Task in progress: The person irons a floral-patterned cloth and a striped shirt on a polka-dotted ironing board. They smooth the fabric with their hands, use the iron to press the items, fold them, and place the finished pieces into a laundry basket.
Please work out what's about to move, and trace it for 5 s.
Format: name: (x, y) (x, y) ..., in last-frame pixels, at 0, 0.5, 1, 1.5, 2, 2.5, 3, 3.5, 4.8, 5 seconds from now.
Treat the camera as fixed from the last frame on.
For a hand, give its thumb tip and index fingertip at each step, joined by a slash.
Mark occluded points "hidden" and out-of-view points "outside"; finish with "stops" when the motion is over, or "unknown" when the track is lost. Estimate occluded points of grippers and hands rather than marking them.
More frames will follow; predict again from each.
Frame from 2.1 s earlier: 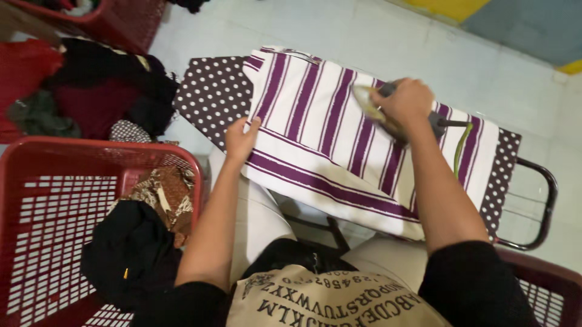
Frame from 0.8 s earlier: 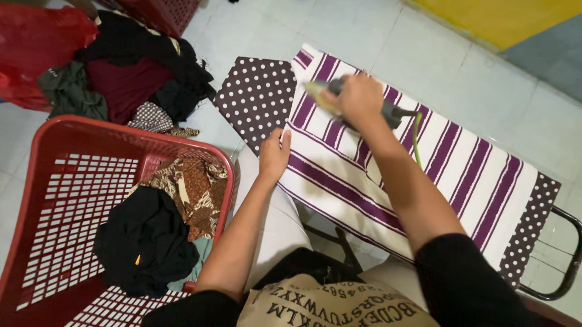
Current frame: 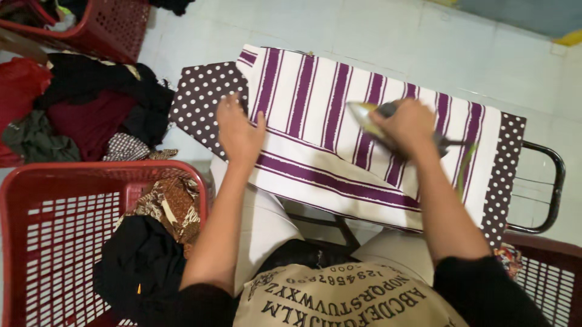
purple and white striped shirt: (364, 141) (364, 141) (364, 141) (364, 141) (364, 141) (364, 141) (368, 152) (364, 165) (385, 150) (389, 150)
dark electric iron with green cord: (393, 129) (433, 162) (405, 143) (456, 159) (527, 193) (528, 183) (538, 175) stops
left hand: (259, 111)/(235, 95) (325, 125)/(324, 100) (327, 120)/(325, 92) (322, 122)/(320, 95) (320, 120)/(316, 93) (279, 128)/(265, 111) (261, 131)/(250, 130) (253, 191)/(242, 187) (358, 218)/(364, 200) (358, 215)/(363, 197)
right hand: (370, 117)/(391, 118) (415, 139)/(440, 146) (381, 130)/(400, 130) (442, 137)/(466, 145) (536, 170)/(555, 184) (540, 162)/(568, 172) (466, 172)/(477, 178) (473, 226)/(498, 231) (372, 152)/(368, 151) (366, 153)/(364, 154)

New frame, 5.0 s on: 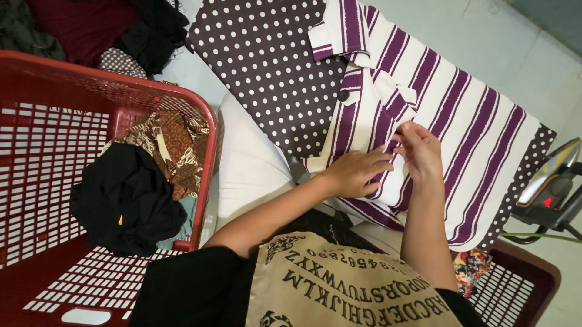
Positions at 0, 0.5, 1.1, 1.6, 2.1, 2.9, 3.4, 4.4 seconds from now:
purple and white striped shirt: (432, 127) (432, 125) (408, 125) (411, 125) (411, 127) (393, 127) (392, 136) (386, 137)
dark electric iron with green cord: (550, 189) (550, 189) (550, 189) (550, 189) (550, 189) (550, 189) (563, 214) (439, 183)
left hand: (378, 184)/(390, 167) (378, 172)/(380, 138) (302, 111)/(305, 102) (347, 75)/(345, 74) (323, 51)/(322, 54) (287, 108)/(272, 109) (293, 98)/(280, 75) (321, 12)/outside
right hand: (406, 125)/(402, 125) (405, 117)/(406, 122) (355, 109)/(363, 83) (352, 108)/(362, 84) (356, 108)/(363, 84) (516, 201)/(538, 196) outside (419, 170)/(426, 171)

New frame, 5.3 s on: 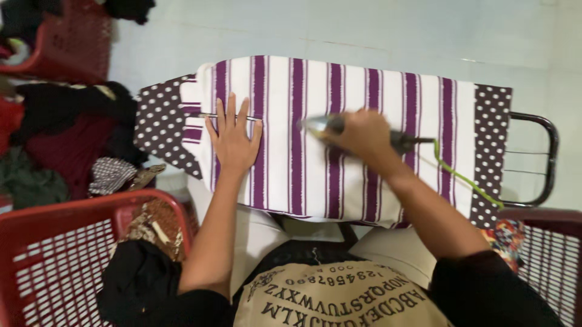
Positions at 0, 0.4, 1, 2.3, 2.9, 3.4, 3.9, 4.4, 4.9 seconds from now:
purple and white striped shirt: (332, 145) (332, 145) (332, 145) (332, 145) (324, 154) (331, 166) (315, 177) (312, 173) (313, 171)
dark electric iron with green cord: (353, 134) (308, 101) (312, 100) (520, 129) (522, 148) stops
left hand: (259, 124)/(246, 101) (238, 123)/(214, 105) (233, 123)/(215, 106) (232, 137)/(209, 120) (217, 159)/(202, 166) (211, 218)/(203, 216) (198, 227)/(165, 233) (269, 151)/(267, 129) (274, 151)/(256, 120)
right hand: (318, 135)/(331, 127) (285, 95)/(301, 86) (284, 88)/(301, 82) (521, 104)/(542, 114) (436, 145)/(459, 150) (455, 223)/(459, 224) (485, 213)/(493, 217) (417, 117)/(437, 95) (441, 122)/(461, 105)

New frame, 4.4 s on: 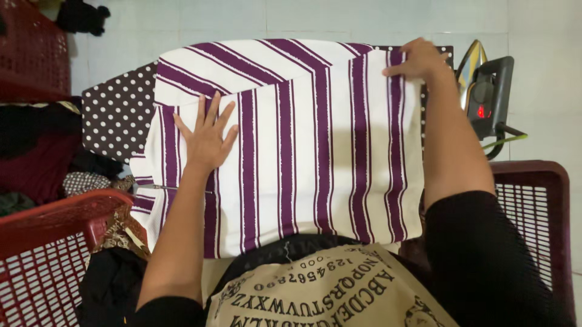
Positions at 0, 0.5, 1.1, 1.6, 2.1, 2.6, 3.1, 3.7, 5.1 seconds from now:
dark electric iron with green cord: (486, 93) (486, 93) (477, 82) (401, 118) (396, 94) (346, 101) (273, 113) (203, 123) (475, 81)
left hand: (236, 126)/(233, 104) (242, 125)/(220, 96) (255, 121)/(244, 97) (268, 140)/(267, 116) (267, 144)/(265, 120) (188, 136)/(177, 128) (153, 115)/(144, 114) (145, 118)/(147, 118) (148, 119)/(148, 121)
right hand: (385, 74)/(404, 49) (409, 76)/(427, 55) (461, 71)/(486, 64) (380, 96)/(403, 100) (372, 92)/(392, 84) (327, 106)/(342, 84) (257, 119)/(276, 102) (177, 130)/(199, 115) (473, 59)/(492, 66)

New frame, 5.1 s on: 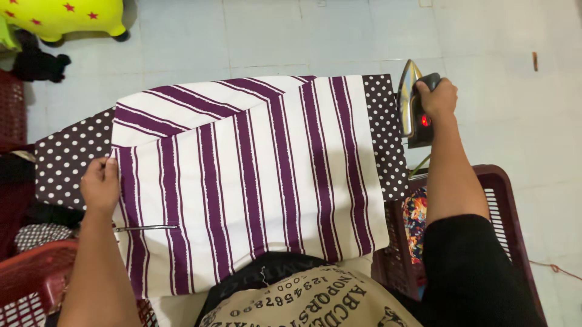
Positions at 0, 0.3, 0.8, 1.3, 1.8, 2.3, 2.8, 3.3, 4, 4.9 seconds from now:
purple and white striped shirt: (250, 177) (254, 185) (256, 173) (246, 167) (254, 163) (252, 164) (248, 162) (245, 160) (242, 162) (255, 161)
dark electric iron with green cord: (418, 104) (412, 101) (412, 101) (412, 101) (412, 101) (419, 77) (308, 132) (305, 110) (238, 117) (160, 161)
left hand: (112, 161)/(113, 164) (128, 157)/(116, 171) (161, 191)/(157, 188) (190, 207)/(141, 164) (239, 227)/(243, 207) (171, 170)/(143, 160) (172, 186)/(144, 184) (160, 188)/(155, 193) (153, 188)/(152, 192) (157, 199)/(143, 214)
right hand: (418, 83)/(436, 88) (409, 79)/(445, 59) (347, 127)/(362, 120) (360, 148)/(375, 130) (365, 149)/(366, 141) (418, 64)/(437, 57) (287, 143)/(303, 127) (286, 109)/(309, 96) (223, 117)/(247, 106) (145, 170)/(167, 155)

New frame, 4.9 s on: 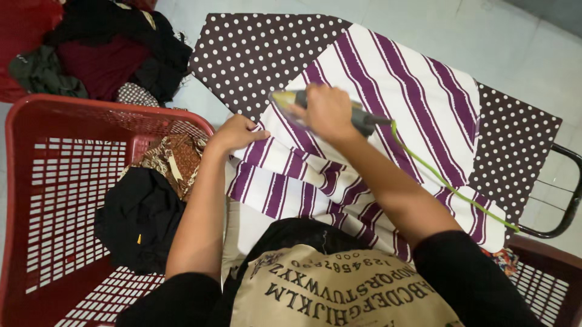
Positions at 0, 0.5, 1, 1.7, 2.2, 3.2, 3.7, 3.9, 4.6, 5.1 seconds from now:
purple and white striped shirt: (359, 150) (362, 154) (358, 150) (349, 154) (346, 154) (346, 154) (350, 155) (350, 159) (346, 160) (346, 163)
dark electric iron with green cord: (323, 111) (320, 99) (371, 76) (436, 122) (421, 153) (553, 176) (561, 181) (561, 181) (561, 181) (551, 155)
left hand: (267, 135)/(247, 141) (267, 134)/(250, 140) (268, 128)/(257, 131) (283, 108)/(268, 106) (346, 130)/(350, 102) (344, 124)/(343, 97) (290, 119)/(261, 104) (279, 135)/(265, 125) (260, 164)/(253, 150) (264, 160)/(256, 155)
right hand: (288, 108)/(310, 105) (285, 100)/(308, 97) (339, 62)/(359, 58) (407, 101)/(425, 107) (390, 137)/(414, 138) (553, 152)/(566, 165) (445, 162)/(464, 173) (430, 188)/(441, 195) outside (536, 135)/(558, 144)

